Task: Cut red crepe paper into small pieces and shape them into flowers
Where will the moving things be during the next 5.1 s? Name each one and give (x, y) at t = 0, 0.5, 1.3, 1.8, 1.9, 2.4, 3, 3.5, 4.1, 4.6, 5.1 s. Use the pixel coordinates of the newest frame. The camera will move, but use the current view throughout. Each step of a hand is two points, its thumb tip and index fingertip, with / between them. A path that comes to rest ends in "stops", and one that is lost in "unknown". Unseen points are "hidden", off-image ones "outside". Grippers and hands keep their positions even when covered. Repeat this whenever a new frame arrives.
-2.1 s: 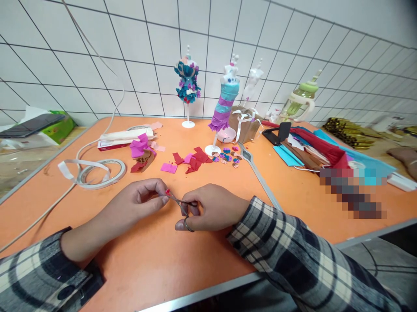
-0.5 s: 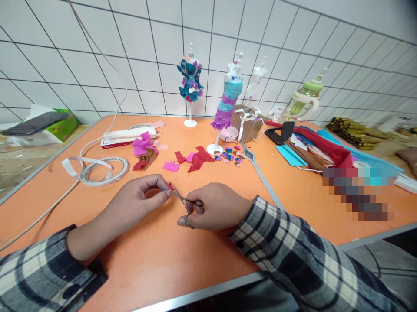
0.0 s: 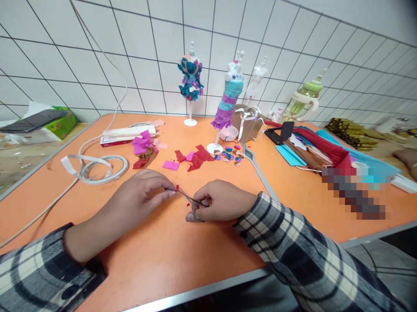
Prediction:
small metal scissors: (192, 201) (193, 202) (206, 186) (208, 193) hidden hidden hidden hidden hidden hidden hidden
red and pink crepe paper flower: (177, 188) (179, 191) (172, 183) (171, 192) (174, 195) (180, 205) (183, 197) (183, 199) (180, 195) (181, 196) (180, 192)
left hand: (175, 191)/(174, 194) (177, 194)/(173, 198) (175, 186)/(175, 190) (168, 191)/(172, 194) (172, 195)/(177, 197) (177, 205)/(189, 201) (184, 204)/(183, 205) (178, 199)/(182, 192) (180, 194)/(176, 196) (181, 196)/(178, 194) (184, 204)/(180, 207)
right hand: (187, 220)/(203, 219) (187, 221)/(206, 220) (207, 196)/(213, 186) (197, 184)/(195, 180) (184, 191)/(181, 183) (181, 203)/(181, 201) (181, 196)/(180, 192) (184, 197)/(186, 198) (180, 197)/(182, 197) (178, 202)/(184, 202) (186, 199)/(185, 199)

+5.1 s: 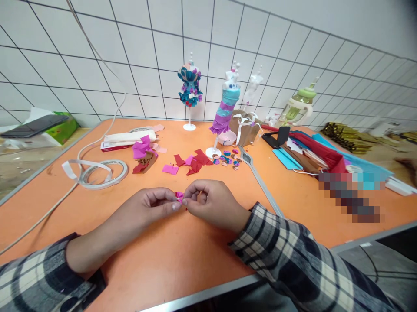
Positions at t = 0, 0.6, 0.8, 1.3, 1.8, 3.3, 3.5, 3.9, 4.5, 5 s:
red and pink crepe paper flower: (179, 197) (182, 201) (184, 203) (181, 197) (184, 198) (183, 206) (182, 205) (183, 205) (171, 184) (168, 181)
left hand: (184, 208)/(180, 211) (186, 211)/(180, 217) (184, 208)/(181, 212) (180, 201)/(177, 208) (180, 205)/(180, 210) (182, 203)/(178, 210) (179, 202)/(177, 209) (181, 200)/(177, 206) (171, 185)/(169, 187) (169, 180)/(168, 184)
right hand: (185, 203)/(185, 203) (178, 209)/(183, 204) (183, 206)/(187, 206) (176, 208)/(185, 202) (184, 204)/(188, 204) (183, 206)/(186, 204) (184, 205)/(186, 203) (184, 204)/(188, 205) (188, 208)/(186, 207) (185, 199)/(178, 201)

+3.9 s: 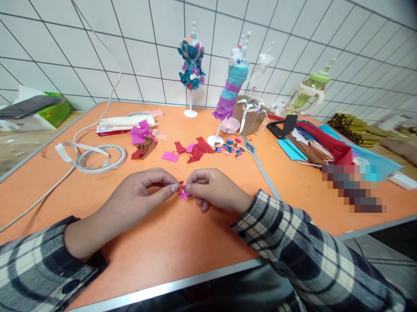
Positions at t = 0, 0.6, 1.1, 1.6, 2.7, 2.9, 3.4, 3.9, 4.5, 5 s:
red and pink crepe paper flower: (183, 192) (170, 170) (167, 167) (177, 178) (180, 185) (180, 185) (185, 192) (186, 197) stops
left hand: (180, 186)/(176, 193) (170, 171)/(168, 174) (168, 166)/(167, 170) (178, 175)/(177, 183) (178, 182)/(179, 188) (179, 183)/(179, 189) (181, 188)/(181, 182) (180, 197)/(181, 194) (178, 195)/(181, 198) (179, 194)/(182, 198)
right hand: (184, 190)/(187, 191) (188, 195)/(186, 194) (184, 187)/(178, 188) (262, 107)/(263, 96) (178, 185)/(183, 188) (179, 185)/(185, 189) (191, 193)/(190, 195) (191, 188)/(189, 187) (189, 196)/(189, 198) (188, 192)/(188, 192)

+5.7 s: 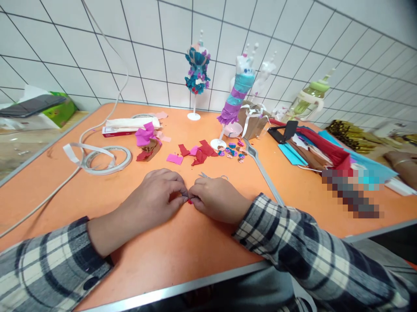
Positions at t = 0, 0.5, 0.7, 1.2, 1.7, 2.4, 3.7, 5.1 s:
red and pink crepe paper flower: (190, 200) (190, 185) (189, 186) (188, 178) (186, 177) (189, 186) (188, 188) (189, 181)
left hand: (184, 195)/(185, 199) (188, 185)/(188, 183) (186, 184)/(183, 187) (186, 181)/(184, 176) (187, 180)/(180, 181) (189, 187)/(187, 180) (178, 187)/(183, 191) (189, 193)/(188, 190)
right hand: (193, 199)/(194, 200) (189, 184)/(190, 187) (188, 183)/(187, 187) (195, 180)/(190, 178) (190, 189)/(185, 178) (191, 188)/(193, 188) (195, 175)/(188, 187) (189, 187)/(193, 188)

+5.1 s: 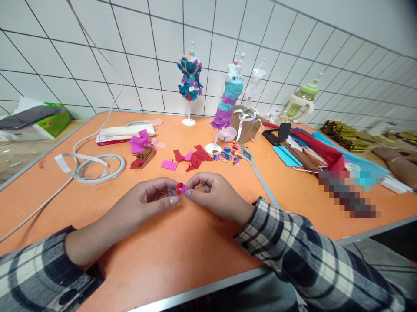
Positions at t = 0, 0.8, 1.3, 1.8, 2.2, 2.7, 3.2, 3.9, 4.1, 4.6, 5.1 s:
small metal scissors: hidden hidden hidden (208, 186) (206, 187) (205, 186) (193, 198) (187, 210) (188, 209) (188, 209) (189, 203)
red and pink crepe paper flower: (182, 188) (180, 192) (182, 200) (178, 188) (173, 183) (167, 179) (165, 181) (173, 189) (173, 189) stops
left hand: (182, 200)/(181, 197) (183, 198)/(178, 203) (184, 197)/(179, 200) (179, 187)/(175, 191) (174, 181)/(169, 184) (165, 177)/(167, 166) (166, 177)/(160, 165) (175, 186)/(161, 177) stops
right hand: (183, 194)/(186, 195) (182, 194)/(183, 195) (182, 197)/(185, 198) (210, 183)/(211, 185) (218, 191)/(215, 194) (223, 189)/(216, 190) (185, 213)/(186, 200) (178, 235)/(191, 223) (180, 232)/(192, 223) (181, 229)/(191, 222) (180, 229)/(188, 216)

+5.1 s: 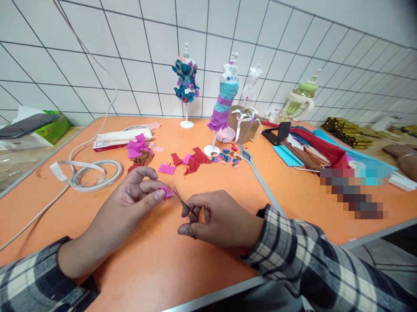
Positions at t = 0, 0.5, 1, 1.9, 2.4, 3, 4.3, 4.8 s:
small metal scissors: (186, 209) (211, 185) hidden hidden hidden hidden hidden hidden
red and pink crepe paper flower: (166, 192) (170, 191) (179, 207) (182, 199) (184, 203) (184, 205) (181, 199) (181, 212)
left hand: (169, 190)/(156, 180) (173, 189)/(168, 183) (183, 205)/(173, 207) (183, 208)/(182, 204) (183, 210)/(183, 209) (187, 209)/(182, 209) (181, 197)/(169, 184) (183, 205)/(183, 205)
right hand: (177, 236)/(186, 223) (215, 198)/(220, 185) (188, 200)/(189, 196) (182, 200)/(184, 201) (185, 205)/(188, 206) (188, 208)/(189, 208) (181, 202)/(186, 205) (184, 211)/(184, 213)

